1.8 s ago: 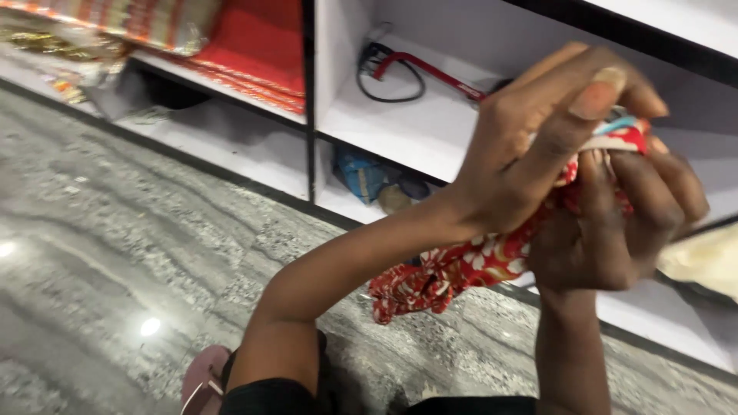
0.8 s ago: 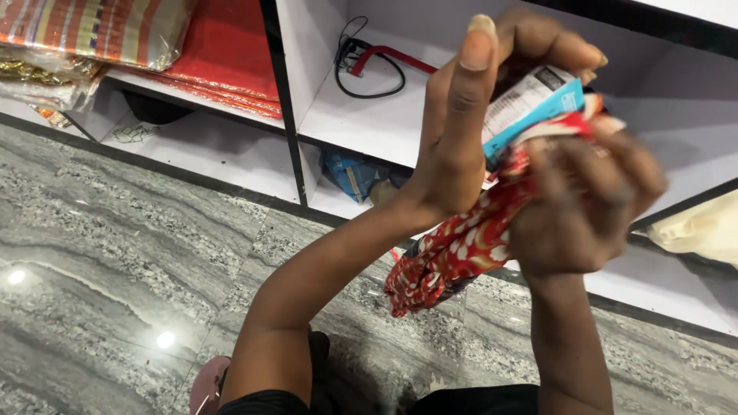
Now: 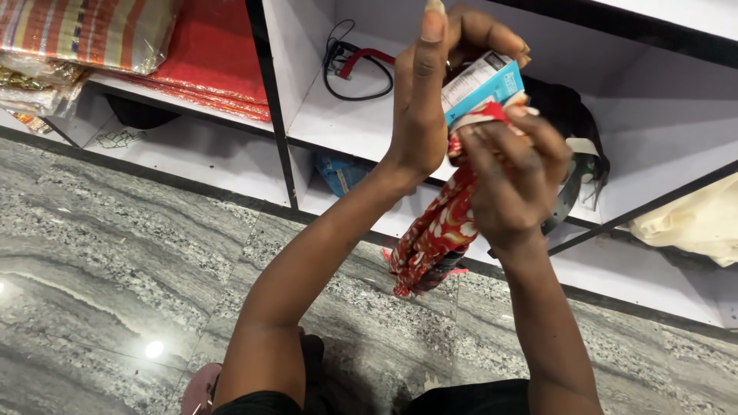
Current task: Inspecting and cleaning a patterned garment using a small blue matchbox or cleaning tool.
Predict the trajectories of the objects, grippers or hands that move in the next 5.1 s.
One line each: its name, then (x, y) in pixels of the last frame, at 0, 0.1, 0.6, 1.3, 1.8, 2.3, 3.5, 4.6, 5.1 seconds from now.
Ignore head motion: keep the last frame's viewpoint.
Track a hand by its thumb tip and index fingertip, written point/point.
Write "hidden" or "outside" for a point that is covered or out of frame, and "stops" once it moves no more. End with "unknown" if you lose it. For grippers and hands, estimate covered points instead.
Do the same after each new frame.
small blue and white switch box: (483, 89) (483, 97) (487, 103) (485, 94) (484, 100) (490, 107) (487, 104) (551, 104) (507, 118)
red floral cloth: (452, 213) (466, 202) (471, 209) (451, 213) (462, 209) (472, 208) (461, 211) (469, 221) (475, 211)
left hand: (419, 27)/(502, 66) (427, 37)/(505, 73) (442, 40)/(514, 82) (422, 33)/(504, 66) (427, 38)/(505, 76) (447, 52)/(512, 87) (437, 47)/(519, 71) (549, 79)/(554, 90) (453, 31)/(534, 84)
right hand: (465, 146)/(465, 131) (500, 129)/(499, 115) (523, 120)/(519, 101) (469, 148)/(466, 135) (501, 131)/(500, 112) (522, 117)/(523, 100) (492, 140)/(495, 131) (534, 163)/(548, 134) (540, 139)/(551, 127)

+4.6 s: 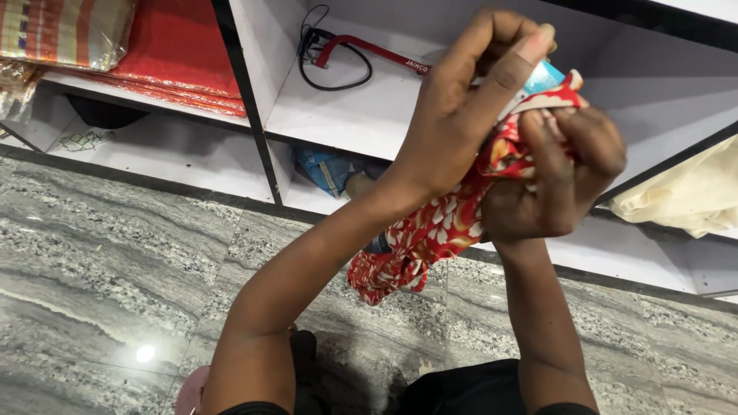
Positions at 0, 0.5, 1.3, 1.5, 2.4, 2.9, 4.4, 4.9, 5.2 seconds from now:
small blue and white switch box: (533, 85) (488, 102) (515, 72) (521, 90) (510, 82) (505, 92) (494, 99) (492, 125) (477, 112)
red floral cloth: (455, 210) (461, 199) (453, 211) (476, 200) (454, 206) (471, 203) (486, 192) (496, 203) (478, 225)
left hand: (530, 59)/(535, 71) (429, 12)/(514, 65) (491, 43)/(536, 30) (514, 51)/(559, 55) (491, 40)/(547, 57) (500, 46)/(551, 64) (507, 72)/(518, 69) (518, 91)/(519, 92) (496, 66)/(511, 53)
right hand: (517, 147)/(530, 117) (522, 122)/(533, 109) (475, 158)/(488, 152) (533, 119)/(548, 113) (477, 152)/(477, 144) (501, 149)/(502, 137) (546, 109)/(553, 98) (563, 129)/(595, 120) (486, 164)/(529, 159)

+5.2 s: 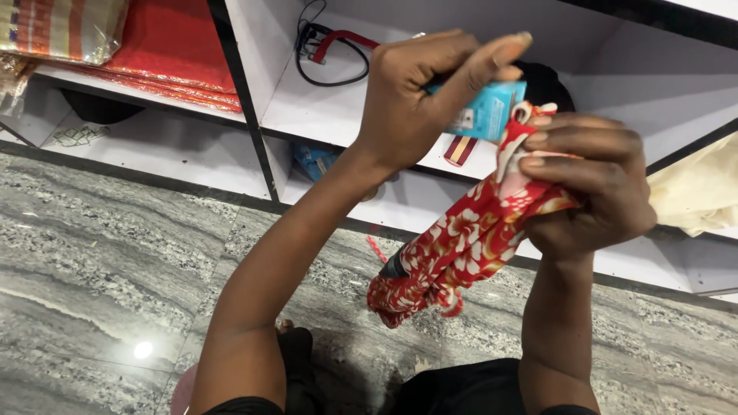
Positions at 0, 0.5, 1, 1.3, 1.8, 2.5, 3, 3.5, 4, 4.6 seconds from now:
small blue and white switch box: (482, 111) (491, 133) (491, 119) (521, 98) (525, 94) (479, 46) (542, 86) (532, 86) (529, 90) (509, 84)
red floral cloth: (482, 225) (489, 215) (491, 219) (485, 214) (487, 206) (434, 221) (496, 212) (503, 215) (495, 218) (484, 211)
left hand: (503, 64)/(517, 50) (524, 84)/(532, 85) (521, 72)/(533, 68) (545, 57)/(547, 42) (569, 86)/(557, 92) (509, 62)/(498, 5) (578, 112)/(560, 70) (560, 101)/(569, 78) (560, 101)/(567, 73) (550, 88)/(537, 86)
right hand: (491, 164)/(534, 159) (515, 144)/(548, 144) (509, 186)/(531, 168) (525, 138)/(547, 143) (548, 131)/(570, 134) (489, 165)/(519, 90) (595, 105)/(603, 81) (569, 144)/(595, 115) (518, 177)/(556, 158) (499, 186)/(528, 158)

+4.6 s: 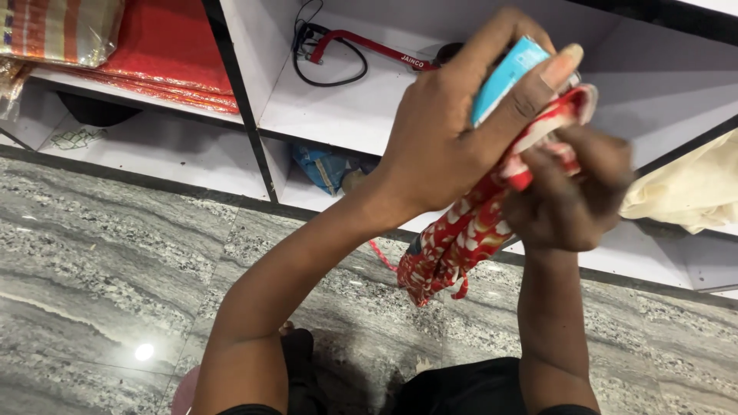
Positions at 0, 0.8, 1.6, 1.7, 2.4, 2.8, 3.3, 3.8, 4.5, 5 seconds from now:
small blue and white switch box: (510, 81) (492, 66) (509, 67) (506, 64) (539, 92) (525, 93) (534, 99) (523, 95) (501, 114) (498, 124)
red floral cloth: (484, 210) (463, 210) (482, 200) (464, 209) (472, 203) (466, 206) (482, 203) (476, 198) (497, 225) (502, 231)
left hand: (552, 84)/(538, 83) (539, 49)/(520, 58) (546, 74)/(540, 58) (548, 81)/(543, 47) (535, 69)/(561, 44) (522, 56)/(558, 29) (533, 55)/(581, 59) (518, 52)/(561, 54) (547, 160)/(570, 85) (526, 199)/(565, 94)
right hand: (499, 184)/(529, 155) (487, 162)/(495, 153) (521, 123)/(540, 115) (488, 151)/(499, 147) (539, 133)/(552, 114) (517, 140)/(535, 122) (544, 126)/(560, 112) (557, 117)/(563, 97) (565, 134)/(581, 121) (556, 138)/(575, 129)

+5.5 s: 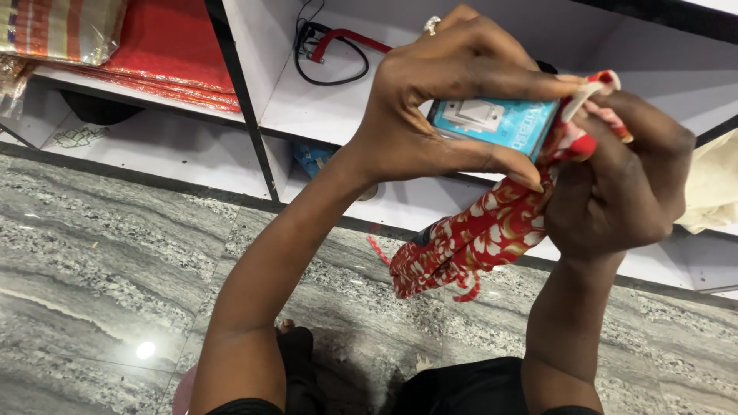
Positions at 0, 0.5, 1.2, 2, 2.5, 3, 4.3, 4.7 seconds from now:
small blue and white switch box: (492, 122) (490, 117) (496, 125) (506, 125) (518, 80) (520, 113) (513, 70) (518, 86)
red floral cloth: (505, 219) (508, 232) (510, 230) (519, 234) (519, 221) (492, 221) (473, 227) (482, 225)
left hand: (523, 193)/(557, 92) (526, 184)/(558, 83) (526, 192)/(563, 99) (538, 183)/(575, 101) (521, 87)/(520, 38) (527, 59)/(554, 88) (483, 38)/(554, 27) (502, 49)/(542, 54)
right hand: (569, 135)/(586, 112) (550, 154)/(564, 137) (580, 151)/(582, 130) (582, 147)/(585, 134) (595, 133)/(572, 109) (532, 141)/(528, 137) (530, 135)/(530, 123) (539, 127)/(555, 113)

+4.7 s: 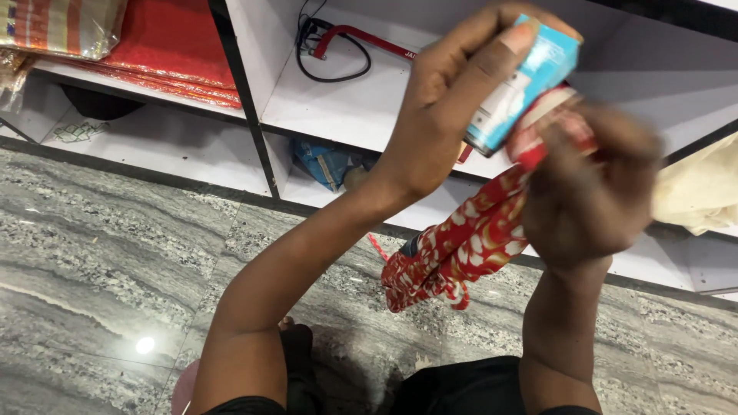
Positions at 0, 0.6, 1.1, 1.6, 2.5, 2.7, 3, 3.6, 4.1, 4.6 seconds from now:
small blue and white switch box: (522, 85) (510, 91) (511, 95) (512, 96) (511, 98) (518, 113) (511, 105) (500, 92) (507, 96) (506, 89)
red floral cloth: (484, 225) (464, 236) (461, 232) (456, 236) (458, 232) (464, 227) (457, 231) (454, 230) (451, 236) (461, 229)
left hand: (507, 48)/(548, 53) (506, 35)/(540, 58) (509, 35)/(546, 62) (510, 36)/(542, 79) (511, 34)/(547, 60) (525, 63)/(541, 98) (521, 44)/(538, 86) (498, 28)/(540, 47) (508, 41)/(527, 67) (496, 46)/(522, 74)
right hand: (542, 126)/(559, 113) (491, 164)/(494, 163) (477, 174)/(484, 169) (493, 167)/(493, 158) (494, 167)/(500, 163) (493, 169)/(506, 162) (515, 161)/(522, 150) (474, 167)/(476, 166) (480, 163)/(475, 161) (487, 155)/(476, 150)

